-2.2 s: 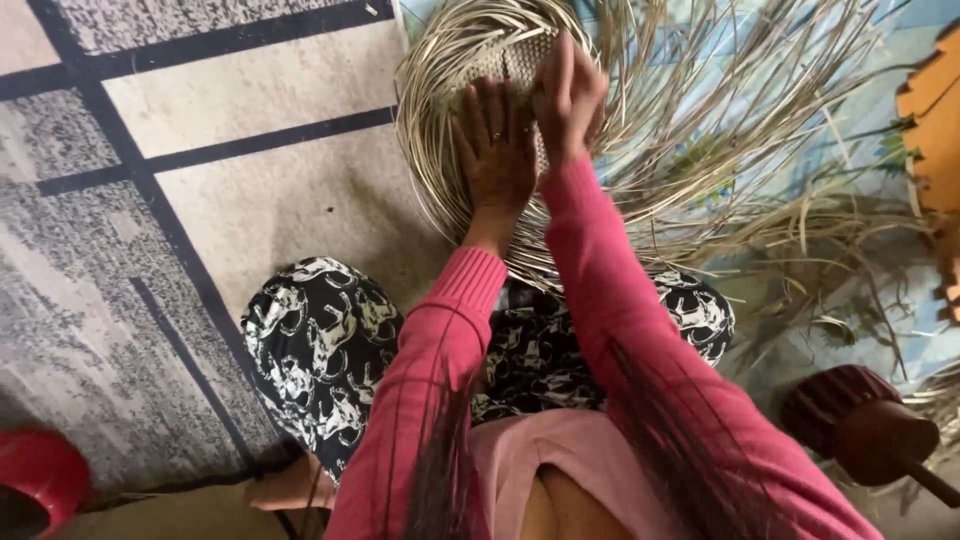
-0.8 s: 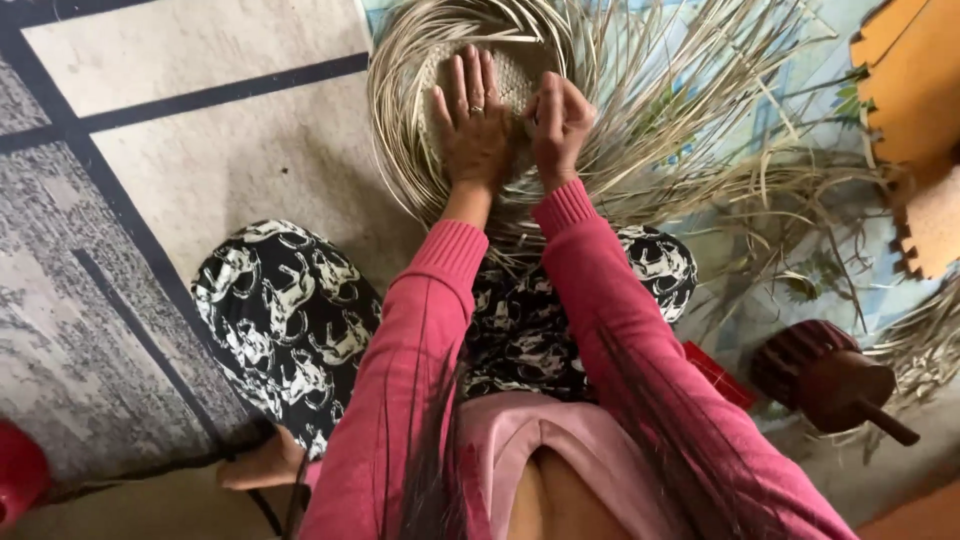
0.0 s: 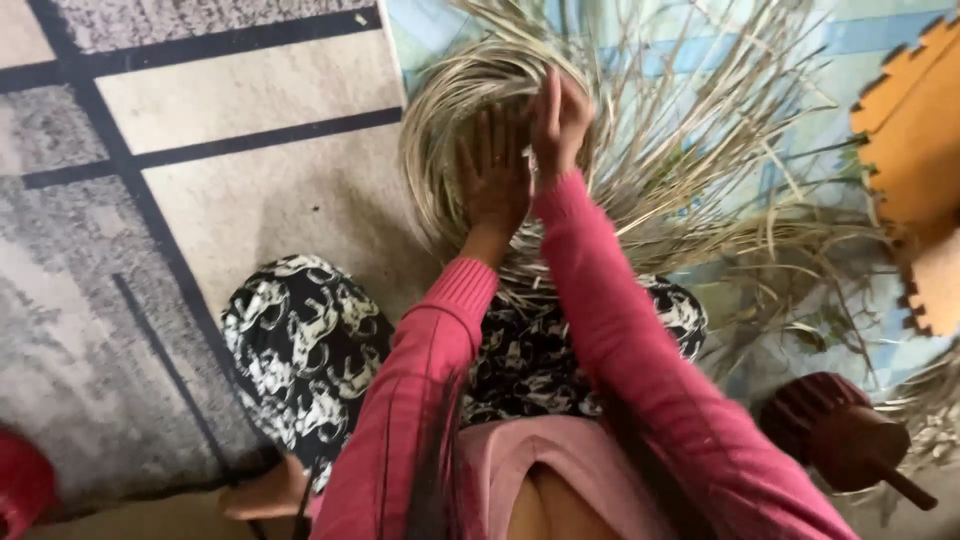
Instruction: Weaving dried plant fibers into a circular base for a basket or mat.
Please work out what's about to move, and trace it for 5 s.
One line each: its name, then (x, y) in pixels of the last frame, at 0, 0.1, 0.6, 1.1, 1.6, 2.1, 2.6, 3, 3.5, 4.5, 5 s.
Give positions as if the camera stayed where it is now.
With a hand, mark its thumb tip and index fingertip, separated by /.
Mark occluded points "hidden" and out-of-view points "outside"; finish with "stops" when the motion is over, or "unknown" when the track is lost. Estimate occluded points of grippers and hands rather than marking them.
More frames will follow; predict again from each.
round woven fiber base with loose strands: (498, 150) (497, 150) (503, 139) (501, 130) (494, 130) (491, 122) (502, 121) (498, 121) (500, 115) stops
small dark bottle with white label: (533, 147) (529, 136) (559, 110) (570, 112) (558, 110) (505, 144) (497, 141) (492, 138) (496, 140) (511, 87) (534, 116)
left hand: (520, 152)/(506, 111) (526, 157)/(508, 114) (515, 144)/(517, 97) (469, 69)/(479, 30) (508, 161)/(465, 121) (509, 158)/(467, 121) (514, 172)/(477, 124) (501, 159)/(473, 120) (508, 153)/(473, 117) (513, 159)/(471, 120) (499, 174)/(473, 121)
right hand: (552, 76)/(534, 110) (541, 51)/(534, 86) (522, 65)/(518, 57) (552, 57)/(540, 60) (554, 45)/(538, 58) (516, 97)/(504, 110) (479, 26)/(485, 52) (499, 86)/(494, 104) (513, 88)/(495, 120) (530, 35)/(521, 53) (483, 38)/(477, 63)

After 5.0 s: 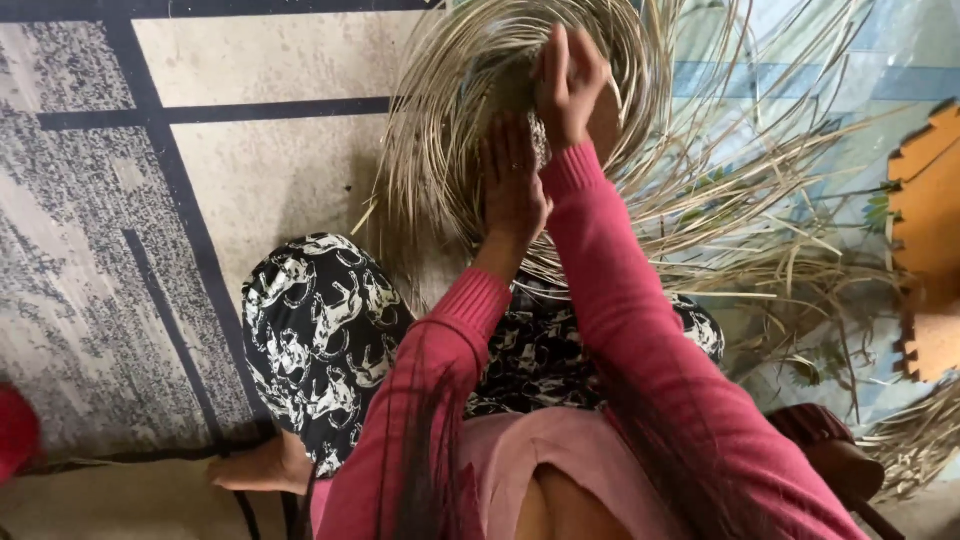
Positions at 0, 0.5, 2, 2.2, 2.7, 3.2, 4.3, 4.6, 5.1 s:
round woven fiber base with loose strands: (547, 120) (541, 155) (545, 140) (556, 146) (555, 155) (554, 152) (558, 150) (562, 142) (557, 139)
small dark bottle with white label: (587, 132) (603, 161) (656, 108) (610, 134) (623, 140) (617, 122) (607, 113) (605, 111) (593, 134)
left hand: (535, 183)/(519, 126) (554, 182)/(535, 126) (579, 160)/(564, 103) (592, 180)/(568, 104) (603, 193)/(572, 116) (605, 194)/(574, 118) (598, 186)/(566, 113) (600, 189)/(567, 110) (596, 177)/(566, 107)
right hand: (553, 47)/(542, 70) (636, 118)/(618, 134) (687, 65)/(696, 48) (641, 82)/(636, 85) (661, 92)/(633, 111) (655, 66)/(627, 90) (636, 85)/(606, 112) (640, 61)/(613, 75) (625, 82)/(599, 100)

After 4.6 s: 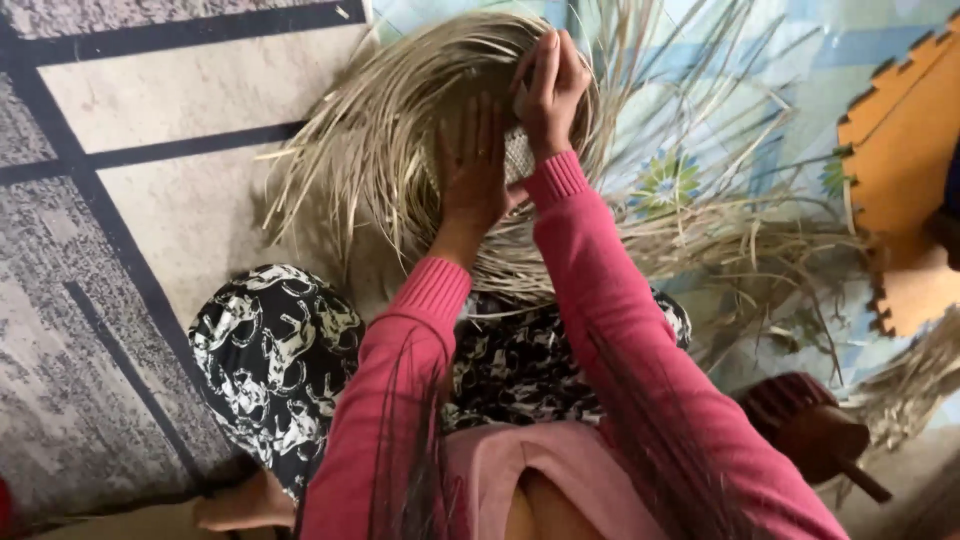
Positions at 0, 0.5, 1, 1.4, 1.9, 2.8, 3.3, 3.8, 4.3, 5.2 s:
round woven fiber base with loose strands: (498, 138) (492, 135) (500, 141) (500, 142) (491, 143) (499, 173) (501, 170) (486, 169) (482, 155) (481, 148)
small dark bottle with white label: (525, 102) (518, 127) (559, 151) (590, 169) (627, 191) hidden hidden hidden (652, 239) (633, 236)
left hand: (544, 180)/(498, 105) (538, 167)/(494, 102) (539, 174)/(497, 104) (528, 186)/(500, 108) (527, 194)/(489, 110) (538, 216)/(507, 151) (517, 229)/(503, 160) (525, 211)/(520, 142) (510, 198)/(503, 154) (526, 190)/(503, 145)
right hand: (549, 48)/(528, 66) (540, 71)/(519, 92) (548, 62)/(528, 73) (557, 63)/(526, 91) (690, 156)/(649, 167) (558, 136)/(544, 156) (547, 129)/(537, 150) (611, 132)/(592, 154) (690, 196)/(672, 212) (677, 184)/(655, 203)

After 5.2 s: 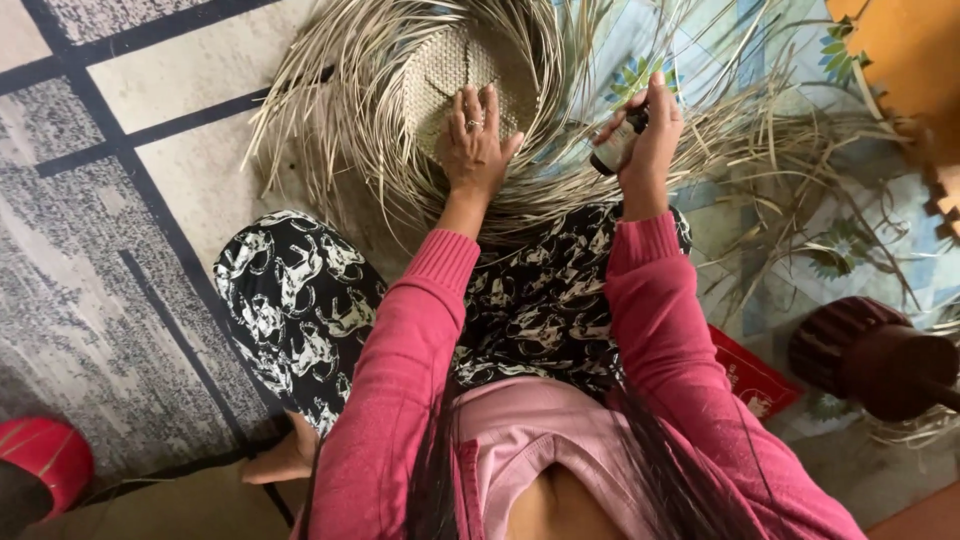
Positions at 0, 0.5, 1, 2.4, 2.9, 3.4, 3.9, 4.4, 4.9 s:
round woven fiber base with loose strands: (468, 93) (475, 84) (486, 93) (490, 86) (489, 89) (491, 95) (476, 79) stops
small dark bottle with white label: (619, 143) (521, 93) hidden hidden hidden hidden (510, 52) hidden hidden
left hand: (519, 129)/(489, 86) (526, 118)/(492, 72) (536, 124)/(500, 75) (539, 130)/(503, 74) (534, 131)/(503, 70) (536, 145)/(509, 83) (511, 124)/(485, 55) (525, 123)/(459, 57) (519, 109)/(450, 52)
right hand: (655, 75)/(637, 102) (537, 43)/(527, 69) (539, 22)/(533, 57) outside/(539, 15) outside outside outside/(516, 35) outside/(504, 29) (498, 14)/(491, 43)

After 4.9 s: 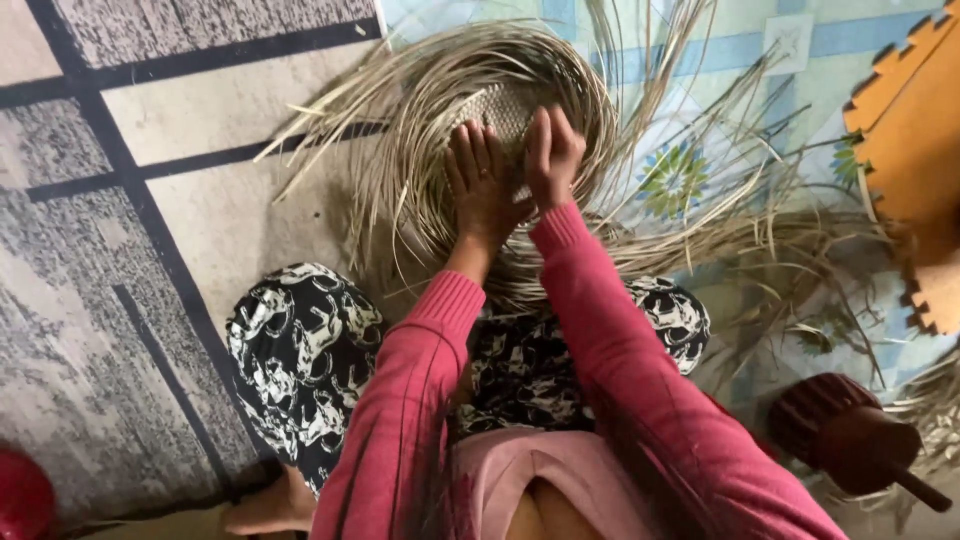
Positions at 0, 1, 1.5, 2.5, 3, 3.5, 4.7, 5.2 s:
round woven fiber base with loose strands: (507, 153) (488, 164) (492, 152) (483, 143) (486, 149) (489, 132) (504, 150) (492, 148)
small dark bottle with white label: hidden hidden hidden hidden hidden (563, 132) hidden (628, 195)
left hand: (543, 181)/(483, 122) (507, 170)/(482, 135) (499, 158)/(474, 126) (517, 166)/(491, 125) (520, 168)/(493, 127) (516, 161)/(499, 111) (526, 198)/(492, 130) (527, 229)/(515, 183)
right hand: (545, 108)/(533, 131) (536, 116)/(517, 146) (520, 102)/(509, 129) (543, 85)/(523, 115) (532, 92)/(523, 122) (586, 90)/(562, 108) (508, 116)/(511, 136) (683, 167)/(653, 178)

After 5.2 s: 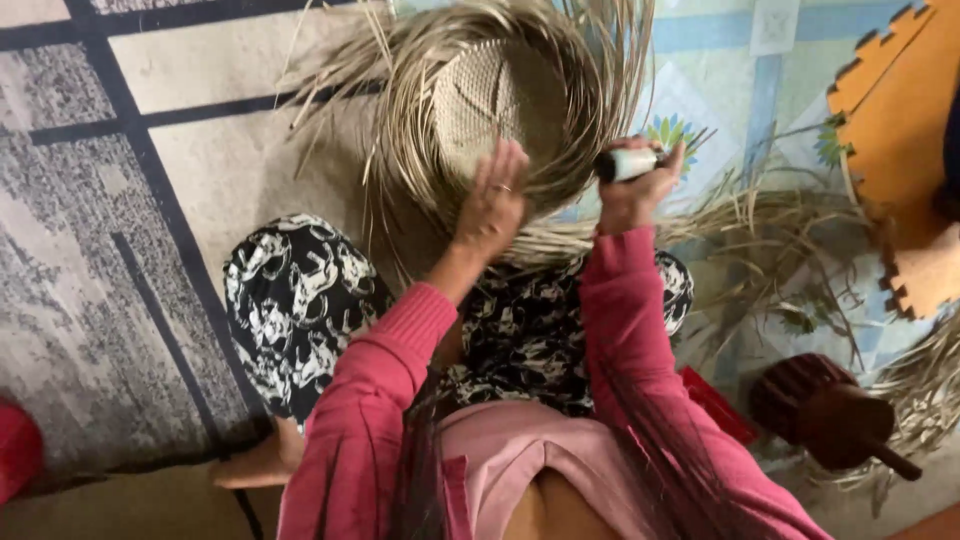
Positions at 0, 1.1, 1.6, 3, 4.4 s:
round woven fiber base with loose strands: (499, 112) (517, 108) (514, 93) (512, 103) (509, 91)
small dark bottle with white label: (630, 162) hidden (519, 80) hidden hidden
left hand: (529, 197)/(521, 148) (523, 191)/(533, 155) (524, 199)/(535, 166) (541, 186)/(532, 158) (546, 185)/(534, 129)
right hand: (684, 135)/(655, 146) (528, 20)/(514, 48) (548, 23)/(523, 66) (498, 2)/(495, 35) (444, 23)/(456, 48)

